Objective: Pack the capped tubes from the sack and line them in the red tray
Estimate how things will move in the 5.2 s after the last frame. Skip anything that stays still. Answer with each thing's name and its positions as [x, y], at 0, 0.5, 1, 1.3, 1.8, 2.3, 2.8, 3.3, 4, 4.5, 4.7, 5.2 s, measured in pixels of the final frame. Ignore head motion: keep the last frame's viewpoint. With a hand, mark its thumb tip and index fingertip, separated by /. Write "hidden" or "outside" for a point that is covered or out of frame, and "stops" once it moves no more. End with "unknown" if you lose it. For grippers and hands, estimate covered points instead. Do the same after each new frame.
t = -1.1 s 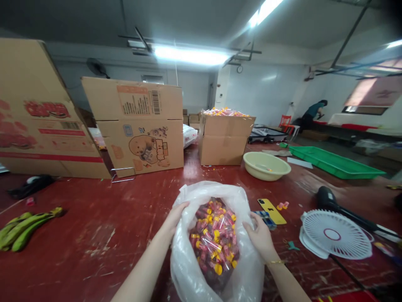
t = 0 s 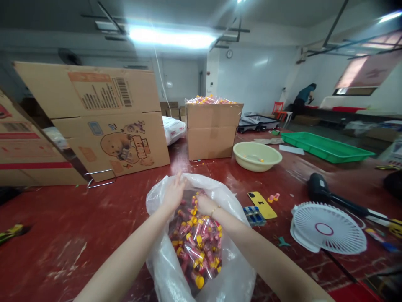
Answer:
stack of blue printed sleeves: [253, 216] [253, 216] [253, 216] [250, 213] [259, 214] [269, 218] [264, 224] [262, 220] [253, 215] [256, 218] [257, 216] [257, 221]
blue printed plastic sleeve: hidden hidden hidden hidden hidden hidden hidden hidden [285, 236] [277, 235] [280, 234] [271, 236]
left hand: [178, 189]/[186, 180] [177, 206]/[180, 192] [196, 264]/[202, 241] [211, 257]/[212, 230] [267, 217]/[254, 207] [283, 218]/[279, 212] [282, 227]/[270, 217] [281, 226]/[270, 220] [266, 222]/[255, 209] [264, 226]/[255, 209] [265, 228]/[258, 215] [259, 234]/[259, 220]

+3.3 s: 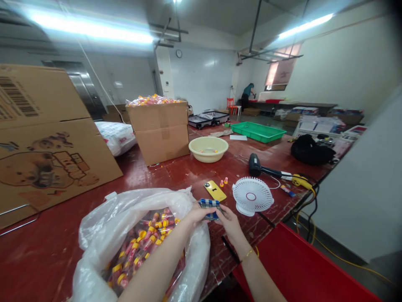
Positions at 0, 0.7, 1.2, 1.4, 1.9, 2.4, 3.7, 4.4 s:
stack of blue printed sleeves: [209, 209] [206, 206] [208, 208] [207, 207] [208, 210] [211, 215] hidden [205, 200]
blue printed plastic sleeve: hidden [228, 216] [221, 218] [220, 217] [213, 222] [222, 211] [229, 214] [228, 217]
left hand: [219, 210]/[214, 207] [213, 209]/[207, 200] [212, 214]/[207, 200] [212, 215]/[208, 205] [209, 222]/[209, 209] [213, 229]/[211, 212] unknown
right hand: [217, 211]/[218, 205] [229, 217]/[226, 215] [225, 218]/[224, 216] [225, 208]/[220, 209] [212, 209]/[211, 215] [226, 201]/[223, 207] [231, 206]/[229, 209] [230, 205]/[231, 212]

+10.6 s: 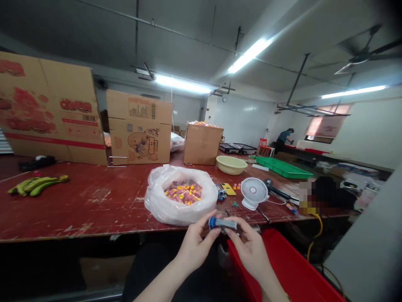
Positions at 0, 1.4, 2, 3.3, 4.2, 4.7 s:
blue printed plastic sleeve: [222, 224] [212, 235] [205, 225] [196, 237] [208, 214] [211, 209]
left hand: [220, 230]/[217, 211] [213, 235]/[211, 238] [201, 227]/[206, 225] [204, 223]/[207, 226] [210, 217]/[208, 206] [211, 210]/[212, 205]
right hand: [228, 225]/[225, 218] [232, 199]/[233, 202] [209, 231]/[210, 223] [201, 249]/[194, 219] [213, 217]/[209, 215] [217, 212]/[219, 208]

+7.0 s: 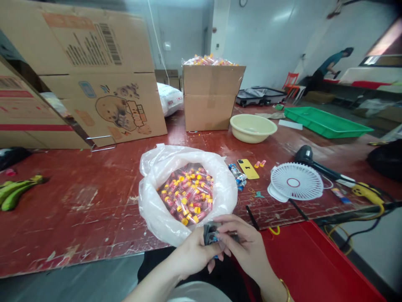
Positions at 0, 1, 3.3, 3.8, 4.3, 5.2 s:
blue printed plastic sleeve: [213, 239] [224, 241] hidden hidden hidden [189, 211]
blue printed plastic sleeve: hidden [256, 259] hidden hidden [246, 200] [246, 200]
left hand: [232, 243]/[229, 252] [249, 253]/[241, 246] [124, 264]/[116, 240] [86, 278]/[77, 264] [88, 239]/[98, 243] [180, 198]/[194, 203]
right hand: [221, 233]/[218, 233] [266, 252]/[268, 251] unknown

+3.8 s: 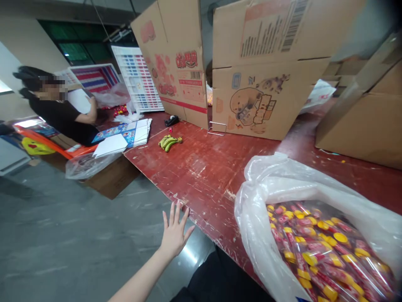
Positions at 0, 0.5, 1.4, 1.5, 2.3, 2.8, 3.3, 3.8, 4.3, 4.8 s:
blue printed plastic sleeve: hidden hidden outside outside [321, 271] [334, 274] [333, 267] [338, 274] [364, 273] [377, 285]
pink tube with yellow cap: hidden hidden hidden hidden hidden hidden outside outside [395, 284] outside
left hand: [192, 226]/[190, 210] [224, 217]/[222, 221] [398, 295]/outside outside [351, 279]/[338, 278] [372, 289]/[346, 279] [368, 296]/[338, 272] outside/[349, 280] outside/[379, 276] outside/[387, 289]

